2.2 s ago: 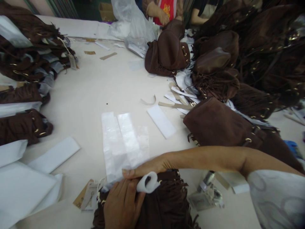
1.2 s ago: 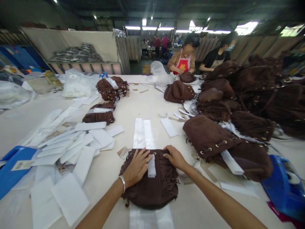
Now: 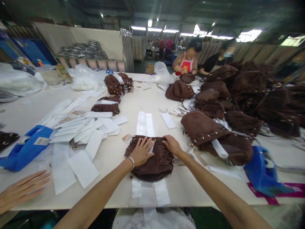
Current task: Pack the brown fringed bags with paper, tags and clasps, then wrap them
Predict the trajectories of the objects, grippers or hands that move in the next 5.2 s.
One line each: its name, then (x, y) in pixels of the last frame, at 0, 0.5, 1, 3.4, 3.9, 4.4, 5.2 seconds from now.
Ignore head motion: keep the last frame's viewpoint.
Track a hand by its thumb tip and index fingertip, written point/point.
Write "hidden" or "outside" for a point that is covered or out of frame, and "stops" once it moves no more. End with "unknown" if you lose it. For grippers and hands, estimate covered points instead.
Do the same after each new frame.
brown fringed bag: (152, 158) (148, 159) (150, 157) hidden hidden (152, 156) (152, 151)
folded white paper pad: (219, 162) (219, 162) (219, 162) hidden (225, 176) (194, 172) (146, 170)
left hand: (153, 154)/(155, 143) (153, 160)/(156, 149) (152, 171)/(158, 159) unknown
right hand: (164, 140)/(163, 137) (158, 172)/(152, 168) (208, 181)/(203, 171) unknown

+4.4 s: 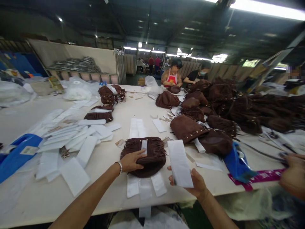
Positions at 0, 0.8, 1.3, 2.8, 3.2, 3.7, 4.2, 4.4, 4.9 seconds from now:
brown fringed bag: (144, 156) (144, 150) (145, 149) (146, 150) (147, 151) (146, 151) (146, 151) (144, 149) (143, 152)
folded white paper pad: (180, 163) (140, 170) (141, 170) hidden (154, 172) stops
left hand: (141, 169)/(148, 156) (131, 162)/(147, 156) (131, 164)/(147, 154) (153, 175)/(154, 167) (153, 172)/(158, 160) (153, 171)/(159, 162) (154, 173)/(159, 164) (153, 173)/(155, 166) (117, 166)/(120, 160)
right hand: (192, 167)/(173, 165) (150, 173)/(144, 166) (153, 174)/(149, 165) (159, 172)/(158, 160) (168, 164)/(168, 162) (167, 162)/(165, 162) (169, 160)/(167, 161) (156, 157)/(152, 155) (149, 158)/(145, 157)

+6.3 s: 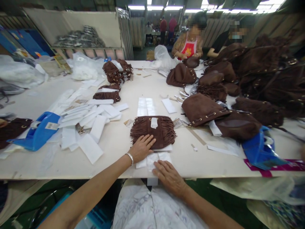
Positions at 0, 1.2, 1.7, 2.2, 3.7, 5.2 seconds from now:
translucent wrapping strip: (152, 169) (156, 166) (153, 162) (153, 162) (153, 136) (156, 132)
left hand: (153, 151)/(157, 140) (150, 151)/(158, 141) (154, 153)/(158, 141) (151, 141)/(154, 127) (150, 141)/(154, 138) (154, 138)/(155, 128)
right hand: (160, 178)/(154, 174) (166, 175)/(160, 173) (163, 132)/(158, 123) (157, 135)/(151, 128) (154, 124)/(154, 127) (153, 109)/(152, 106)

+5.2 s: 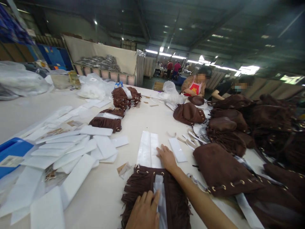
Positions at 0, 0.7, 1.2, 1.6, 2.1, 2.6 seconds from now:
translucent wrapping strip: (160, 194) (160, 204) (158, 201) (159, 199) (158, 197) (158, 195)
left hand: (156, 214)/(159, 191) (157, 213)/(161, 191) (158, 217)/(160, 200) (157, 217)/(157, 208) (157, 217)/(159, 203) (156, 215)/(158, 198)
right hand: (159, 153)/(157, 148) (157, 150)/(158, 143) (162, 194)/(159, 178) (163, 204)/(158, 204) (163, 210)/(158, 211) (160, 213)/(157, 214)

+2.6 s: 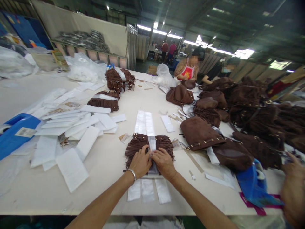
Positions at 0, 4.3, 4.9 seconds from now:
left hand: (150, 160)/(152, 151) (153, 161)/(152, 161) (149, 162)/(150, 162)

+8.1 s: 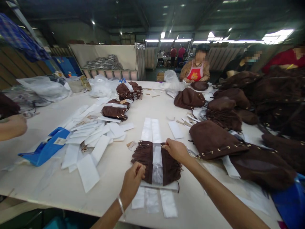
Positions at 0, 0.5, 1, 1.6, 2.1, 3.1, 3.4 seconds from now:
brown fringed bag: (157, 163) (156, 162) (131, 138) (112, 100) (113, 104) (110, 109) (110, 109)
translucent wrapping strip: (157, 164) (159, 167) (144, 144) (114, 95) (115, 102) stops
brown fringed bag: hidden (150, 111) (150, 111) (150, 111) (145, 114) (171, 136) (164, 171)
right hand: (163, 148)/(166, 148) (150, 148)/(157, 149) (154, 131)/(147, 133) (119, 93)/(120, 96) (136, 110)/(139, 102) (177, 127)/(172, 124) (187, 181)/(169, 177)

